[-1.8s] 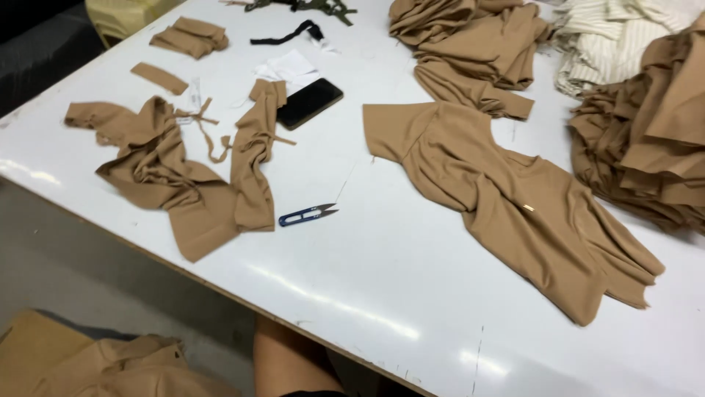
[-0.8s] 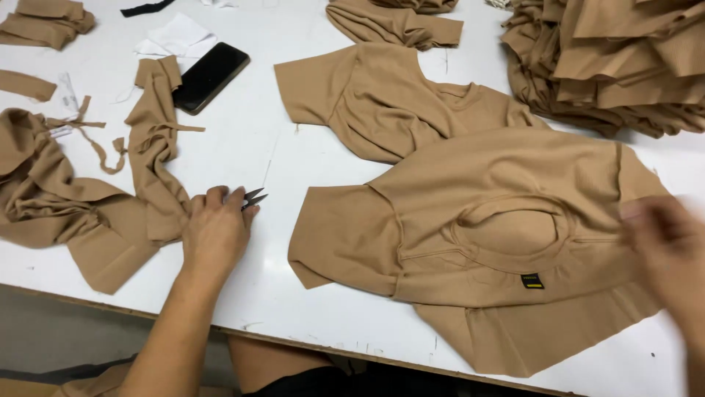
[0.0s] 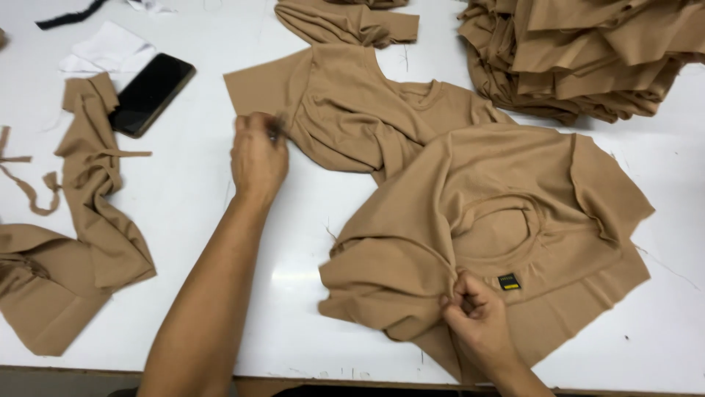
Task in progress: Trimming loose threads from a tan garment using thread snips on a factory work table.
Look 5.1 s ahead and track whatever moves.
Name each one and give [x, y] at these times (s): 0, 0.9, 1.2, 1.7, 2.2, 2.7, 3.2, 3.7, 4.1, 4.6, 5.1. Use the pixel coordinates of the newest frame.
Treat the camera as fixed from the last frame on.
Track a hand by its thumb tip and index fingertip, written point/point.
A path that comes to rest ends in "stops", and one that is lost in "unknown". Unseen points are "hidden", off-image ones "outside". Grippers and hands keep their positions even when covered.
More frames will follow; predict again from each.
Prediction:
blue-handled thread snips: [273, 129] [283, 265] [267, 294] stops
tan T-shirt with small gold badge: [363, 114] [363, 114] [339, 145] [360, 150] [315, 155] [341, 164] [418, 211] [414, 134] [389, 189] [373, 197] [381, 192]
inside-out tan T-shirt with black label: [485, 243] [523, 236] [522, 235] [554, 245] [613, 249] [620, 261] stops
left hand: [280, 136]/[271, 125] [303, 281]/[296, 244] [297, 182]/[302, 166] [381, 219]/[374, 196] [283, 198]/[272, 174] [269, 237]/[264, 233] [266, 191]/[266, 183] outside [308, 196]/[291, 179] [229, 158]/[234, 163] [417, 228]/[416, 223]
right hand: [441, 298]/[461, 309] [506, 283]/[532, 231] [561, 239]/[568, 232] [509, 276]/[522, 238] [486, 294]/[497, 256] [383, 236]/[375, 237] [679, 162]/[637, 160] outside [400, 230]/[404, 200] [412, 213]/[405, 210] [408, 223]/[408, 216]

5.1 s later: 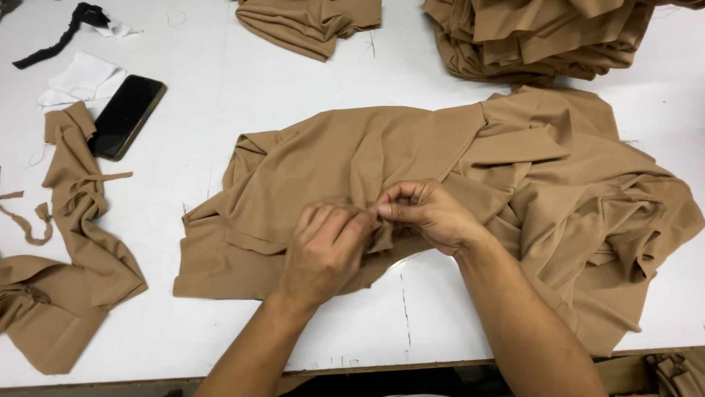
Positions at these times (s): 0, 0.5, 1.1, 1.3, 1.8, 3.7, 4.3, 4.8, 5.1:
tan T-shirt with small gold badge: [342, 187] [331, 199] [292, 164] [310, 189] [324, 169] [335, 155] [330, 154] [319, 145] [319, 145]
inside-out tan T-shirt with black label: [595, 221] [595, 221] [595, 221] [595, 221] [595, 221] [595, 221] [583, 230] [587, 190] [520, 208]
left hand: [375, 220]/[374, 215] [396, 234]/[402, 235] [402, 95]/[404, 97] [357, 122]/[359, 122] [282, 113]/[286, 109] [156, 207]/[137, 207] [356, 288]/[359, 254] [357, 284]/[352, 265] [359, 263]/[353, 254]
right hand: [375, 214]/[375, 208] [428, 222]/[431, 218] [325, 282]/[325, 289] [328, 229]/[325, 233] [503, 204]/[498, 204] [570, 158]/[583, 137] outside [629, 163]/[606, 62] [520, 250]/[517, 225]

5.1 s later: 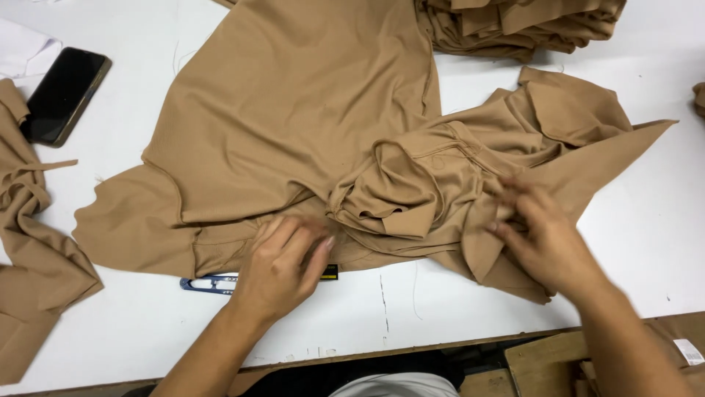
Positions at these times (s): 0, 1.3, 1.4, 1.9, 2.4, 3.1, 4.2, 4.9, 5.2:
inside-out tan T-shirt with black label: [496, 182] [513, 176] [514, 181] [520, 157] [519, 163] [519, 163] [604, 205] [603, 200] [605, 196]
left hand: [333, 242]/[327, 233] [310, 157]/[312, 145] [342, 176]/[343, 163] [326, 199]/[320, 181] [316, 252]/[327, 212] [333, 223]/[326, 190] [327, 218]/[323, 185] [304, 199]/[303, 172] [304, 204]/[302, 178]
right hand: [495, 223]/[493, 199] [547, 209]/[547, 167] [512, 199]/[507, 157] [389, 195]/[391, 138] [384, 191]/[363, 179] [374, 213]/[358, 151] [623, 94]/[588, 87] [616, 93]/[602, 77] [617, 90]/[605, 79]

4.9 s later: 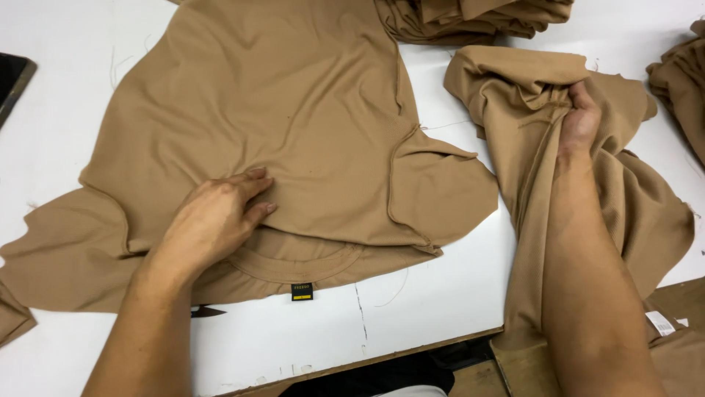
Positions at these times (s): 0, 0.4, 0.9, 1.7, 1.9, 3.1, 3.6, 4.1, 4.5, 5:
tan T-shirt with small gold badge: [253, 149] [253, 149] [283, 148] [294, 133] [290, 118] [395, 201] [374, 179] [272, 86] [256, 151] [271, 168]
inside-out tan T-shirt with black label: [573, 182] [576, 176] [587, 136] stops
left hand: [270, 205]/[268, 177] [271, 211]/[267, 183] [80, 170]/[95, 158] [167, 240]/[156, 235] [229, 244]/[209, 225] [231, 156]/[241, 137] [159, 66]/[153, 71] [57, 245]/[52, 245] [143, 168]/[127, 156] [128, 184]/[118, 180]
right hand: [575, 76]/[561, 61] [576, 73]/[564, 63] [501, 114]/[502, 107] [448, 140]/[447, 121] [445, 144]/[442, 115] [513, 224]/[551, 219] [510, 99]/[506, 99] outside [399, 105]/[421, 75] [443, 116]/[469, 106]

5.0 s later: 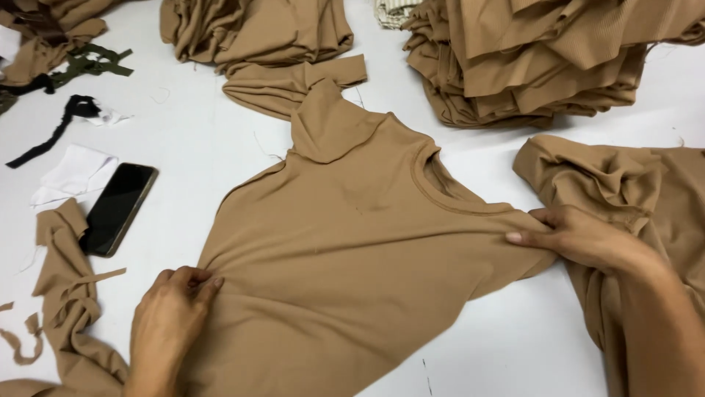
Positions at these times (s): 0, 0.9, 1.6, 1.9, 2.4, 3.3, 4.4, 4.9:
tan T-shirt with small gold badge: [336, 254] [317, 241] [345, 239] [342, 236] [337, 228] [330, 243] stops
inside-out tan T-shirt with black label: [633, 226] [633, 226] [633, 226] [633, 226] [633, 226] outside [670, 264] outside
left hand: [217, 276]/[208, 270] [174, 268]/[158, 275] [231, 260]/[209, 237] [227, 258]/[205, 239] [224, 260]/[201, 238] [224, 263]/[204, 241] [245, 271]/[222, 239] [244, 263]/[220, 242]
right hand: [509, 213]/[533, 194] [535, 240]/[519, 199] [531, 217]/[536, 194] [540, 255]/[534, 187] [543, 202]/[547, 202] [607, 157]/[616, 153] [518, 222]/[512, 187] [540, 179]/[552, 148]

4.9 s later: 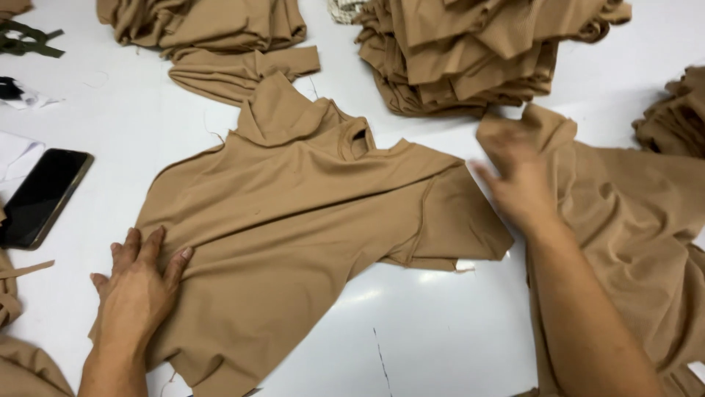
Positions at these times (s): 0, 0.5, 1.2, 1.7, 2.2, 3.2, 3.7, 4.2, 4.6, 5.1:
blue-handled thread snips: hidden [222, 384] [222, 384] [229, 359] [291, 358] [183, 353] [173, 364] [163, 375] [469, 315] [252, 317]
tan T-shirt with small gold badge: [281, 232] [260, 215] [203, 204] stops
inside-out tan T-shirt with black label: [617, 232] [619, 231] [414, 271] [415, 274] [419, 289] [429, 312] [284, 157] [335, 276] [311, 279] [317, 332]
left hand: [187, 251]/[161, 231] [255, 252]/[241, 228] [271, 331]/[267, 302] [202, 373]/[215, 347] [296, 356]/[286, 363] [236, 323]/[205, 347] outside [181, 345]/[192, 335] [484, 324]/[446, 312] [331, 302]/[302, 288]
right hand: [472, 163]/[482, 135] [482, 179]/[509, 149] [408, 290]/[396, 233] [536, 166]/[554, 159] [557, 143]/[570, 155] [568, 142]/[562, 136] unknown

